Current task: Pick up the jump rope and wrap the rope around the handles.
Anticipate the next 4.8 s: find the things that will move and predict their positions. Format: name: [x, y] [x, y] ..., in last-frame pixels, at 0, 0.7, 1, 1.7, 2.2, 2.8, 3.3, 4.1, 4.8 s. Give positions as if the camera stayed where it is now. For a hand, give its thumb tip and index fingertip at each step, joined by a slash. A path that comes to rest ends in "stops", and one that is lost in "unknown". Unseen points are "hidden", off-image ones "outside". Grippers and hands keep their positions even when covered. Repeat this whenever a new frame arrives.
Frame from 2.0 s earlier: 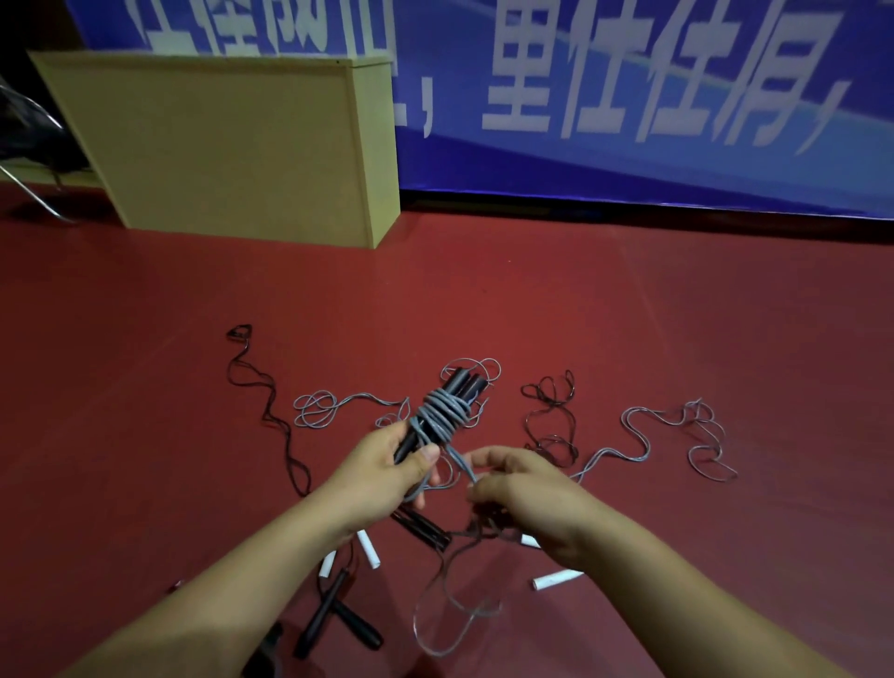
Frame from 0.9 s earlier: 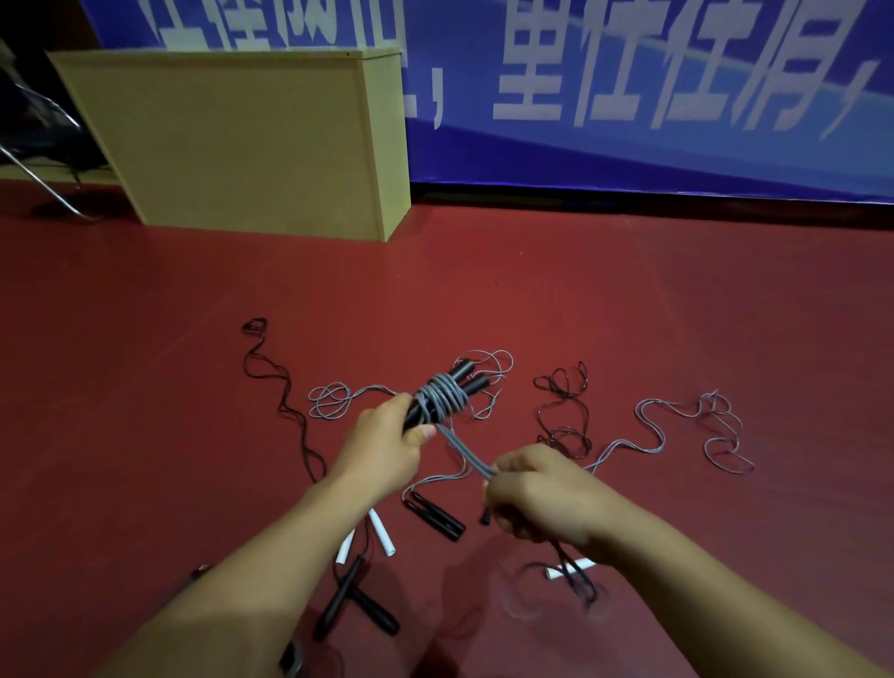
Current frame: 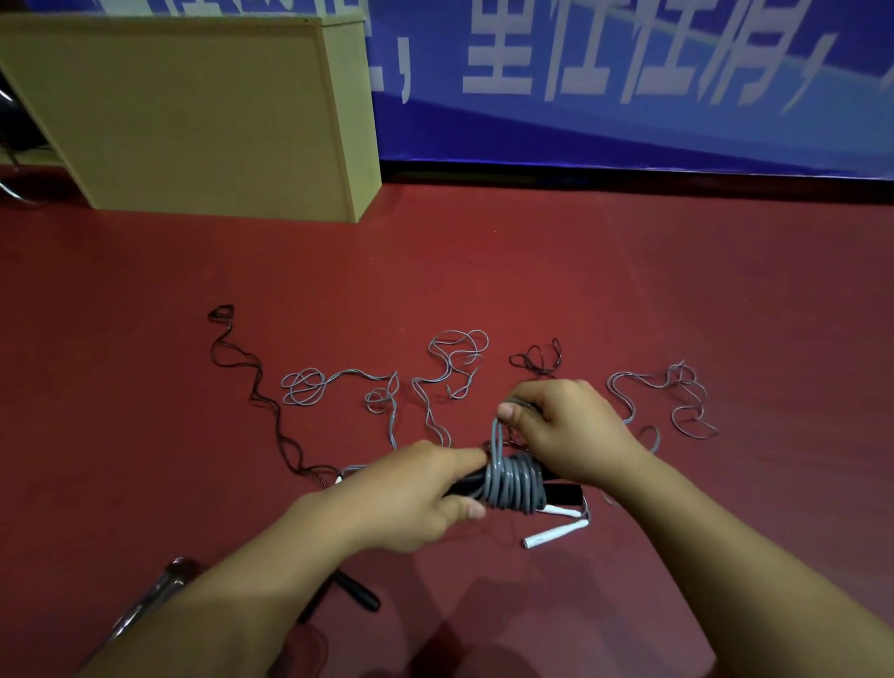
gray jump rope with black handles: [513, 484] [486, 397] [435, 360] [412, 361] [441, 393] [494, 480] [521, 491] [443, 368] [430, 372]
left hand: [487, 506]/[469, 500] [481, 437]/[481, 425] [433, 393]/[432, 405] [414, 385]/[413, 400] [431, 420]/[416, 421] [482, 498]/[469, 467] [491, 521]/[477, 505] [436, 395]/[420, 418] [408, 397]/[399, 402]
right hand: [497, 403]/[515, 419] [482, 428]/[503, 448] [477, 402]/[492, 420] [476, 429]/[486, 456] [462, 464]/[490, 471] [480, 425]/[487, 419] [503, 437]/[514, 433] [450, 451]/[472, 476] [457, 445]/[468, 461]

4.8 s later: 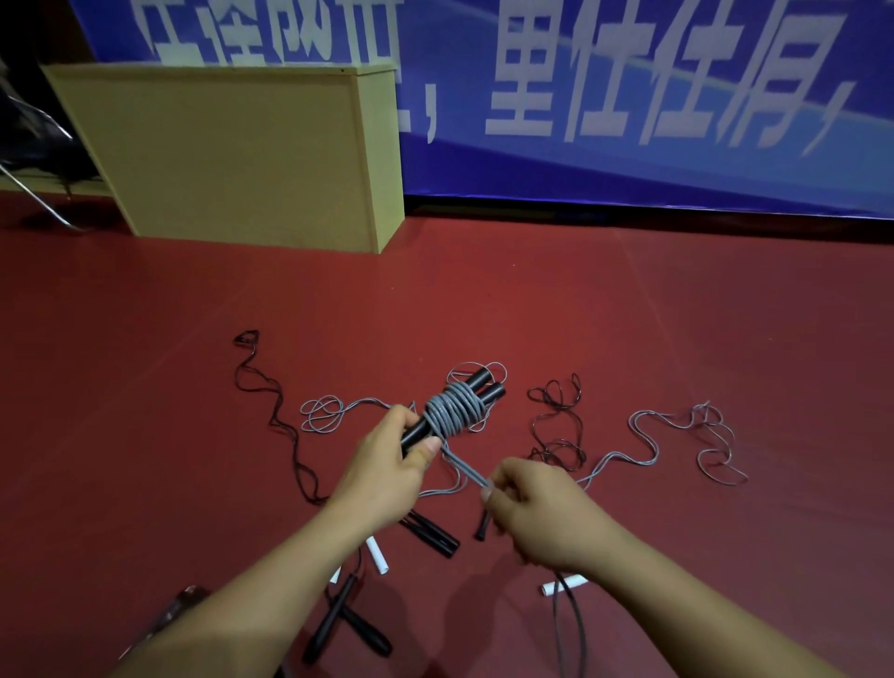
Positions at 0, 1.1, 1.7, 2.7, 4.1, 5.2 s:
gray jump rope with black handles: [455, 410] [497, 514] [537, 529] [485, 420] [493, 443] [495, 417]
left hand: [433, 434]/[424, 439] [479, 510]/[472, 495] [487, 519]/[495, 521] [453, 437]/[451, 446] [465, 446]/[453, 436] [454, 438]/[468, 438]
right hand: [481, 485]/[492, 503] [496, 480]/[501, 466] [513, 475]/[518, 472] [462, 494]/[473, 512] [492, 480]/[496, 491] [477, 471]/[474, 475]

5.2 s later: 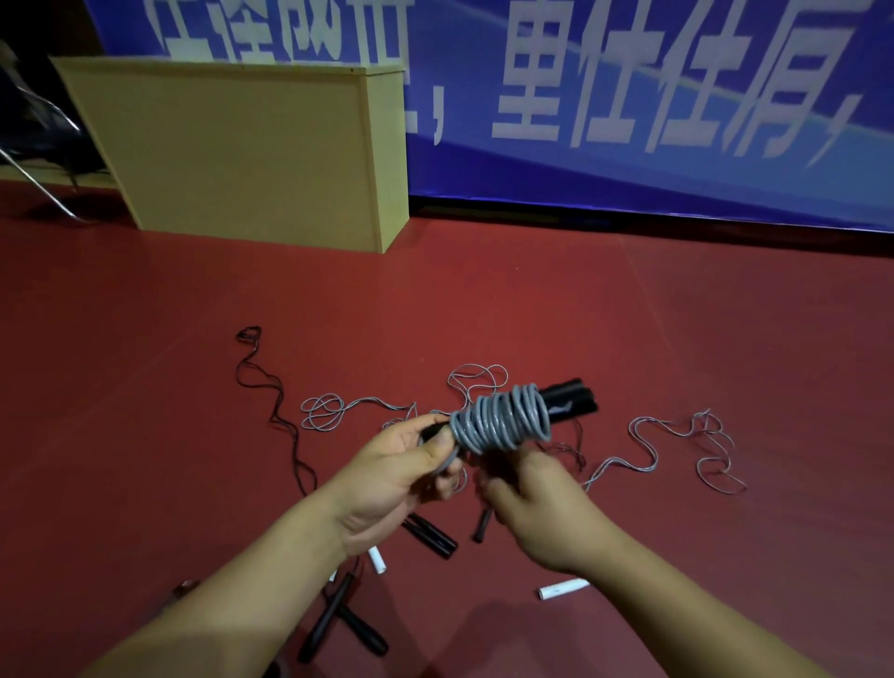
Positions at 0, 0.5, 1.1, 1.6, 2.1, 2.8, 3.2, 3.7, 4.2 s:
gray jump rope with black handles: [500, 419] [494, 416] [479, 467] [487, 541] [465, 476] [455, 497] [460, 502] [462, 499] [469, 514]
left hand: [459, 439]/[473, 440] [455, 431]/[458, 445] [466, 459]/[446, 460] [461, 486]/[462, 488] [459, 404]/[494, 421] [471, 397]/[498, 461] [493, 413]/[510, 447] [502, 421]/[504, 450] [502, 439]/[512, 454]
right hand: [481, 472]/[477, 477] [475, 486]/[497, 503] [480, 505]/[491, 506] [476, 488]/[479, 490] [470, 427]/[482, 432] [481, 428]/[483, 447] [501, 428]/[518, 455] [504, 451]/[507, 428] [504, 441]/[506, 422]

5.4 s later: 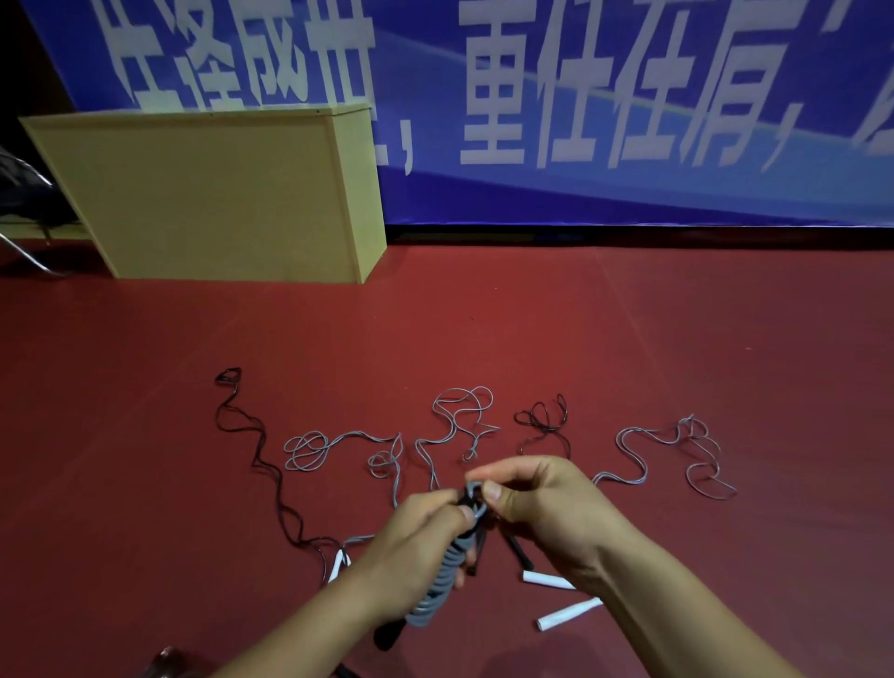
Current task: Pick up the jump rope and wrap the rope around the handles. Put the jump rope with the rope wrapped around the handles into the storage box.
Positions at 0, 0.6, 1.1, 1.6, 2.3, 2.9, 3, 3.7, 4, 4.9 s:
gray jump rope with black handles: [443, 573] [444, 576] [423, 566] [439, 500] [397, 546] [171, 663] outside outside outside outside
left hand: [474, 517]/[475, 536] [473, 525]/[471, 555] [461, 499]/[462, 532] [462, 502]/[436, 524] [437, 466]/[439, 507] [201, 557]/[226, 598] [176, 606]/[213, 638] outside outside [350, 621]/[352, 615]
right hand: [474, 494]/[463, 489] [477, 516]/[458, 481] [452, 476]/[462, 489] [463, 451]/[480, 503] [464, 428]/[459, 438] [263, 593]/[261, 606] [246, 614]/[250, 635] outside outside [409, 591]/[439, 599]

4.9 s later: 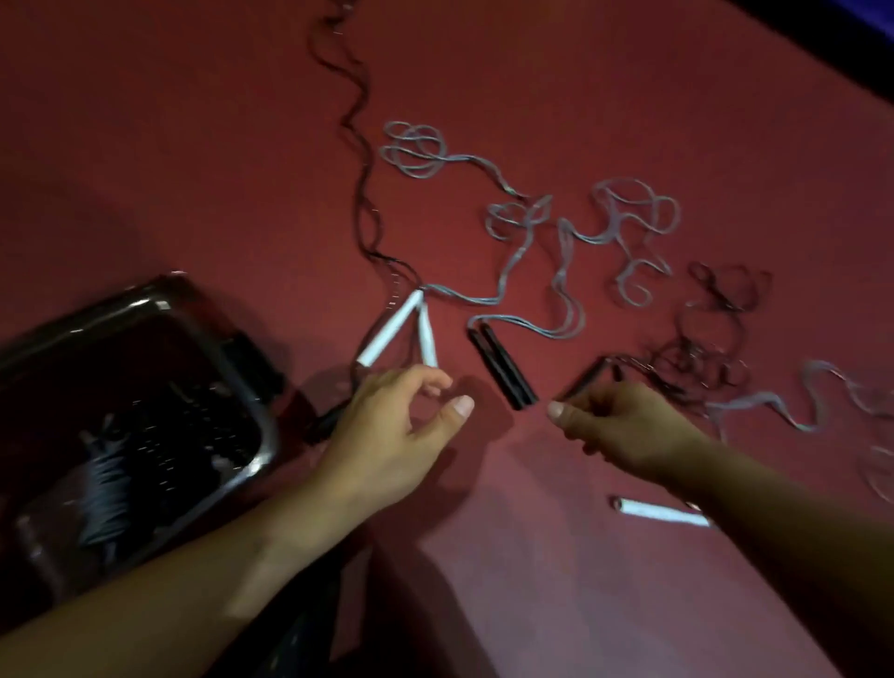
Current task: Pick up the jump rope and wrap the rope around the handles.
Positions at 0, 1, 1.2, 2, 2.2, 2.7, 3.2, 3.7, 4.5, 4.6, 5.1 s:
gray jump rope with white handles: [761, 400] [709, 472] [706, 501] [734, 241] [689, 274] [700, 260] [683, 180] [602, 87] [681, 355] [676, 344] [702, 297]
left hand: [466, 400]/[454, 387] [607, 488]/[572, 504] [620, 496]/[586, 516] unknown
right hand: [544, 404]/[572, 435] [676, 530]/[681, 543] [699, 545]/[698, 578] unknown

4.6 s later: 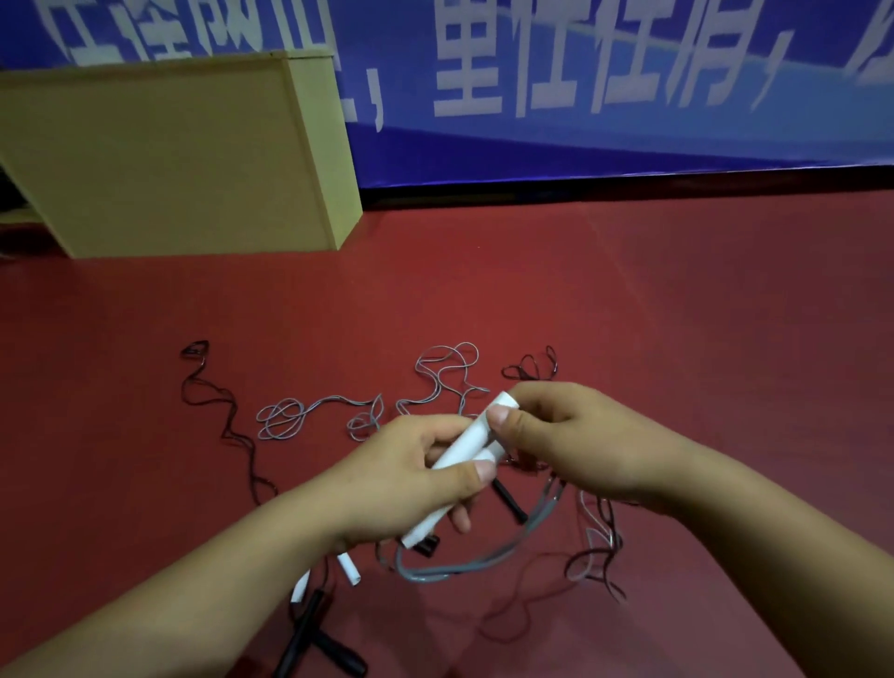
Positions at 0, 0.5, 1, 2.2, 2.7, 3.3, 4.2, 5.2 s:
gray jump rope with white handles: [464, 452] [457, 415] [417, 409] [457, 476] [367, 395] [364, 421] [467, 479] [370, 388]
left hand: [493, 466]/[500, 460] [472, 438]/[477, 445] [418, 437]/[425, 441] [451, 521]/[456, 535] [380, 407]/[389, 411] [369, 443]/[373, 434] [453, 528]/[455, 499] [377, 417]/[370, 417]
right hand: [488, 405]/[488, 435] [483, 368]/[477, 380] [525, 395]/[519, 389] [484, 411]/[499, 411] [430, 453]/[429, 445] [425, 449]/[432, 454] [448, 418]/[460, 413] [420, 459]/[431, 462]

